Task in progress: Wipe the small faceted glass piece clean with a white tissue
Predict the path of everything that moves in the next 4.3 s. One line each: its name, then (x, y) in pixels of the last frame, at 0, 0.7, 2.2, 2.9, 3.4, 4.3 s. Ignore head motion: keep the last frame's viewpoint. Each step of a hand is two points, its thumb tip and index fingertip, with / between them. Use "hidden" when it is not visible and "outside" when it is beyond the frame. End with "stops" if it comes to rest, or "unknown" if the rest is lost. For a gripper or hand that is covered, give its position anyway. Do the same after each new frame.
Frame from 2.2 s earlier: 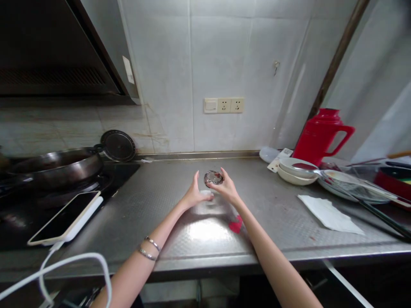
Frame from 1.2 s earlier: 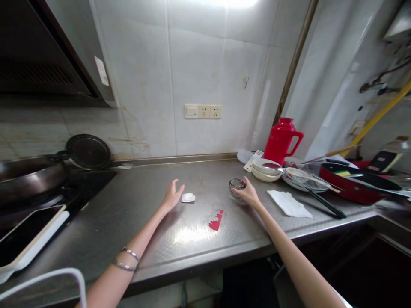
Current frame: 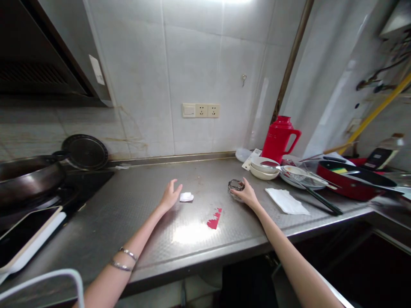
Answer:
left hand: (181, 185)/(178, 182) (180, 185)/(178, 182) (158, 194)/(154, 190) (158, 194)/(155, 189) (180, 190)/(175, 181) (242, 196)/(236, 186)
right hand: (232, 189)/(242, 177) (232, 190)/(243, 177) (207, 190)/(208, 187) (208, 189)/(208, 187) (222, 179)/(224, 164) (242, 194)/(239, 179)

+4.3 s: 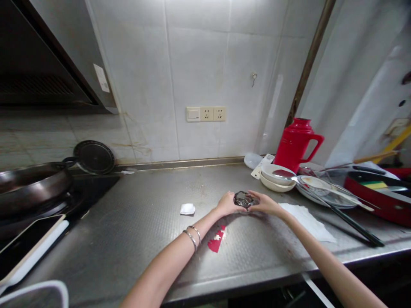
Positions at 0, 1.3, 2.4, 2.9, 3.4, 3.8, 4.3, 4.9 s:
small faceted glass dish: (245, 200) (117, 218) (117, 221) (120, 219) stops
small folded white tissue: (187, 209) (187, 209) (187, 209) (187, 209) (189, 211) (189, 210) (169, 220) (125, 233)
left hand: (248, 212)/(243, 199) (116, 231)/(121, 209) (112, 236)/(115, 210) (148, 221)/(153, 212) (184, 217)/(187, 219) (183, 214)/(186, 218) (170, 214)/(170, 207) (105, 250)/(114, 237)
right hand: (249, 209)/(246, 191) (117, 232)/(128, 208) (121, 229)/(132, 203) (189, 203)/(186, 197) (204, 212)/(200, 207) (204, 213)/(199, 208) (172, 209)/(174, 215) (138, 229)/(130, 233)

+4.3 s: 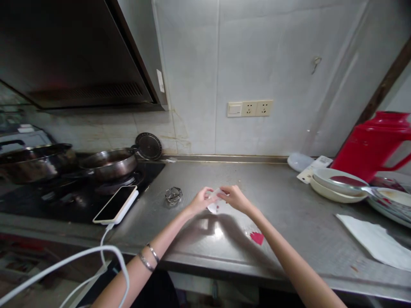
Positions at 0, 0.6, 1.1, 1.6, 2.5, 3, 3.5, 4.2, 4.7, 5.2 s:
small faceted glass dish: (173, 196) (173, 196) (173, 196) (173, 196) (173, 195) (172, 195) (172, 195) (189, 189) (226, 194) (232, 195)
small folded white tissue: (213, 204) (179, 206) (172, 203) (175, 201) (176, 202) (174, 202) (174, 203) (191, 197) (227, 202) (232, 204)
left hand: (217, 198)/(215, 193) (171, 214)/(174, 207) (161, 207)/(164, 199) (176, 205)/(163, 189) (171, 209)/(173, 193) (169, 208)/(173, 191) (169, 208)/(172, 191) (186, 202)/(189, 184) (224, 206)/(225, 189) (228, 209)/(230, 191)
right hand: (219, 194)/(220, 200) (192, 205)/(185, 207) (185, 203)/(181, 197) (185, 201)/(181, 193) (176, 206)/(175, 190) (176, 205)/(174, 190) (176, 205)/(174, 190) (194, 199)/(193, 184) (232, 203)/(229, 188) (236, 206)/(233, 191)

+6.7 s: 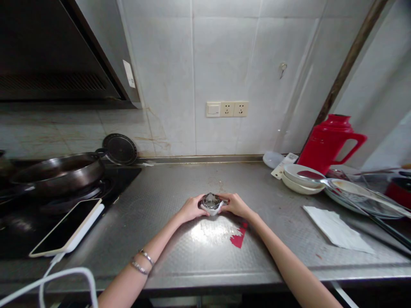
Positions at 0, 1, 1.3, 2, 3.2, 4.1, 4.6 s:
small folded white tissue: (213, 211) (214, 212) (215, 211) (215, 197) (210, 204) (208, 201) (207, 201)
left hand: (209, 217)/(210, 196) (209, 217)/(204, 191) (209, 217)/(204, 188) (211, 196)/(211, 197) (215, 216)/(206, 190) (214, 215)/(210, 197) (214, 215)/(210, 197)
right hand: (217, 212)/(213, 196) (225, 211)/(224, 206) (222, 206)/(224, 208) (219, 199)/(220, 201) (219, 209)/(215, 210) (219, 209)/(213, 207) (219, 211)/(212, 211)

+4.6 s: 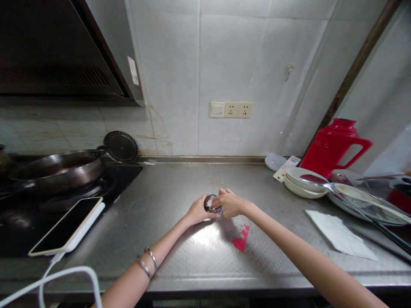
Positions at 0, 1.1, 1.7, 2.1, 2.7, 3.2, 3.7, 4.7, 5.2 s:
left hand: (217, 217)/(212, 198) (217, 217)/(212, 197) (217, 217)/(212, 198) (216, 217)/(212, 198) (216, 217)/(212, 198) (216, 216)/(211, 193) (215, 214)/(213, 191) (217, 211)/(210, 186) (209, 183)/(214, 196)
right hand: (222, 213)/(215, 213) (218, 214)/(214, 209) (218, 216)/(214, 210) (215, 215)/(211, 207) (214, 214)/(211, 207) (217, 216)/(214, 209) (225, 215)/(217, 210) (219, 207)/(215, 206) (216, 202)/(216, 204)

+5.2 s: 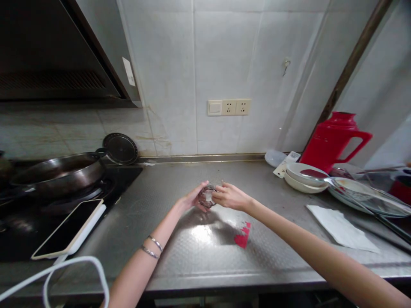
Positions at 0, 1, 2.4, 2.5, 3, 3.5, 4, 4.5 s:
left hand: (209, 181)/(215, 194) (201, 182)/(209, 182) (207, 184)/(214, 192) (209, 185)/(215, 191) (201, 181)/(209, 185) stops
right hand: (216, 200)/(217, 202) (214, 199)/(207, 196) (220, 203)/(219, 205) (222, 200)/(219, 202) (210, 206)/(203, 197) (220, 202)/(213, 200) (218, 200)/(213, 200) (211, 207)/(204, 199)

